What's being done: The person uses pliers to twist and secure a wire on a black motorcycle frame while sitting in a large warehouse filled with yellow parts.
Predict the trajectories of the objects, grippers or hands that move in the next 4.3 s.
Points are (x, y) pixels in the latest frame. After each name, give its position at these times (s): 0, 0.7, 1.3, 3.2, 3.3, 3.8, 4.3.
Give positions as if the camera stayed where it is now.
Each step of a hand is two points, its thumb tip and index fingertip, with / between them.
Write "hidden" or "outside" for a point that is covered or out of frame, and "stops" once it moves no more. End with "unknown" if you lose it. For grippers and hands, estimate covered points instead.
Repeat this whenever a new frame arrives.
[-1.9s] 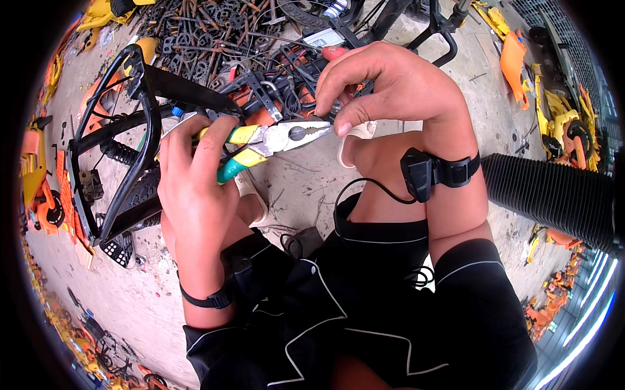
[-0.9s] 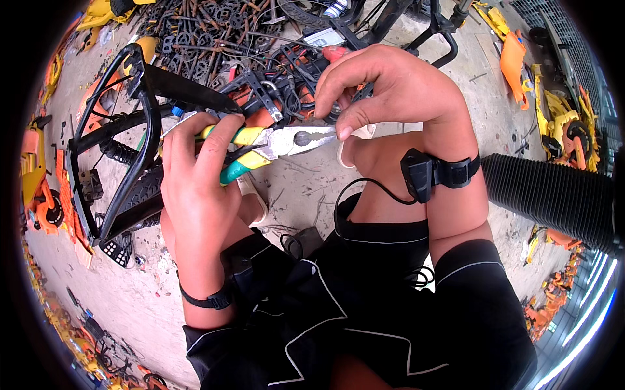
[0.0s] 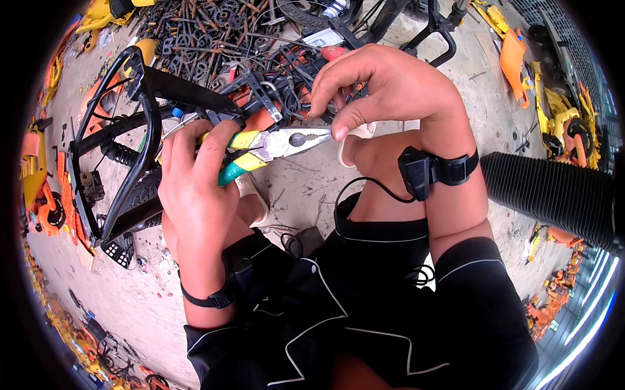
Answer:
pliers with green and yellow handles: (254, 149) (254, 149) (243, 119) (194, 123) (179, 124) (162, 124) (152, 126)
left hand: (213, 168)/(228, 126) (211, 169)/(227, 126) (249, 177)/(262, 100) (207, 194)/(210, 83) (189, 196)/(196, 82) (161, 192)/(180, 80) (128, 178)/(187, 79)
right hand: (339, 139)/(317, 112) (337, 124)/(324, 105) (300, 47)/(281, 8) (240, 81)/(240, 72) (238, 126)/(239, 118) (218, 172)/(230, 180) (200, 162)/(215, 182)

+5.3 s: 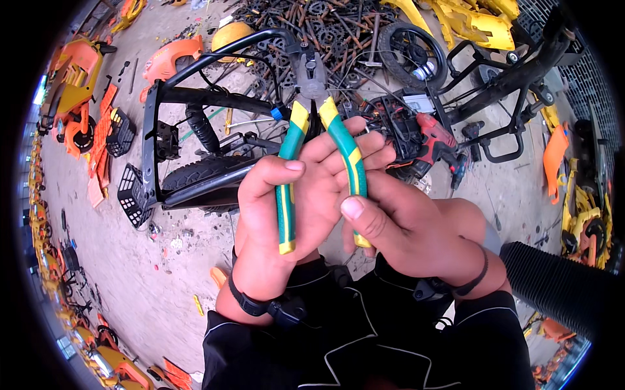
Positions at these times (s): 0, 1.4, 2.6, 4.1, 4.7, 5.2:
pliers with green and yellow handles: (315, 132) (352, 113) (306, 135) (255, 121) (251, 125) (251, 128)
left hand: (288, 162)/(362, 122) (383, 139)/(400, 123) (246, 155)/(275, 171) (167, 150)/(152, 120) stops
right hand: (343, 206)/(347, 215) (367, 211)/(403, 117) (303, 187)/(239, 210) (213, 189)/(184, 168) (218, 188)/(186, 170) (208, 186)/(181, 164)

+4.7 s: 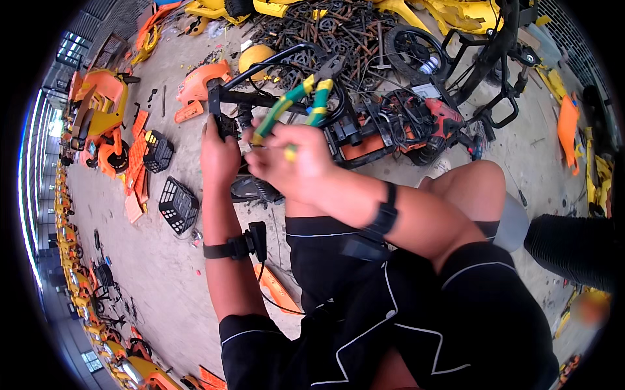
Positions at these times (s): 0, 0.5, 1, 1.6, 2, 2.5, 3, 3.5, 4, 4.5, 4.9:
pliers with green and yellow handles: (308, 96) (308, 96) (315, 98) (319, 102) (336, 102) (333, 103) (349, 103) (332, 104) (325, 100) (325, 101) (320, 90)
left hand: (226, 137)/(212, 115) (227, 133)/(213, 111) (229, 134)/(215, 113) (229, 133)/(214, 112) (231, 131)/(217, 111) (230, 132)/(215, 112) (228, 134)/(215, 113) (225, 135)/(213, 113) (228, 133)/(214, 112) (228, 132)/(213, 109) (233, 128)/(218, 103)
right hand: (286, 136)/(261, 128) (280, 133)/(258, 123) (291, 137)/(266, 130) (305, 142)/(276, 134) (364, 105)/(305, 121) (334, 117)/(299, 118) (365, 127)/(322, 128) (341, 123)/(305, 120) (322, 120)/(294, 114) (324, 123)/(299, 117) (298, 113)/(279, 100)

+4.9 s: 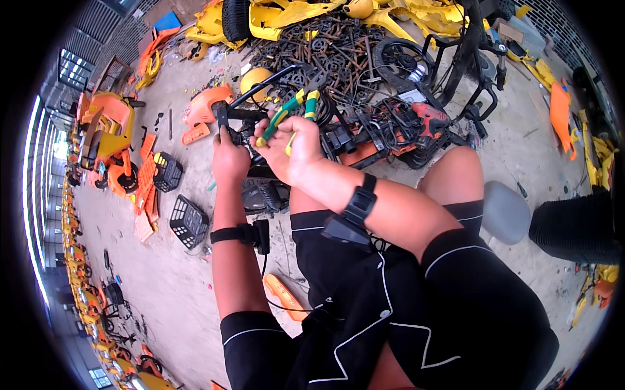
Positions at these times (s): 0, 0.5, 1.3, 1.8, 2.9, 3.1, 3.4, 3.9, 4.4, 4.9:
pliers with green and yellow handles: (300, 105) (301, 106) (306, 112) (308, 110) (293, 108) (297, 111) (342, 107) (285, 106) (305, 112) (294, 112)
right hand: (284, 126)/(268, 117) (284, 122)/(274, 117) (297, 126)/(281, 124) (299, 127)/(283, 124) (274, 124)/(263, 118) (284, 127)/(271, 121) (364, 124)/(335, 138) (261, 117)/(257, 109) (301, 123)/(283, 124) (281, 127)/(268, 122)

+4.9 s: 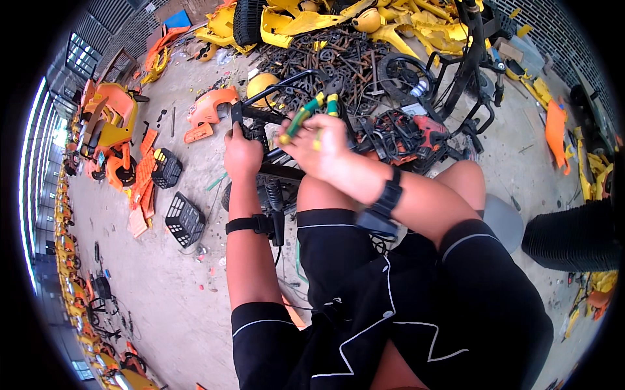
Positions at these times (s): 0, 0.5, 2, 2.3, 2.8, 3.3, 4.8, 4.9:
pliers with green and yellow handles: (319, 108) (316, 104) (345, 111) (327, 101) (329, 103) (318, 99) (324, 110) (334, 112)
right hand: (306, 120)/(293, 115) (297, 112)/(288, 107) (358, 128)/(329, 133) (317, 118)/(303, 112) (318, 122)/(304, 116) (300, 113)/(287, 104) (314, 129)/(297, 126) (330, 129)/(309, 130)

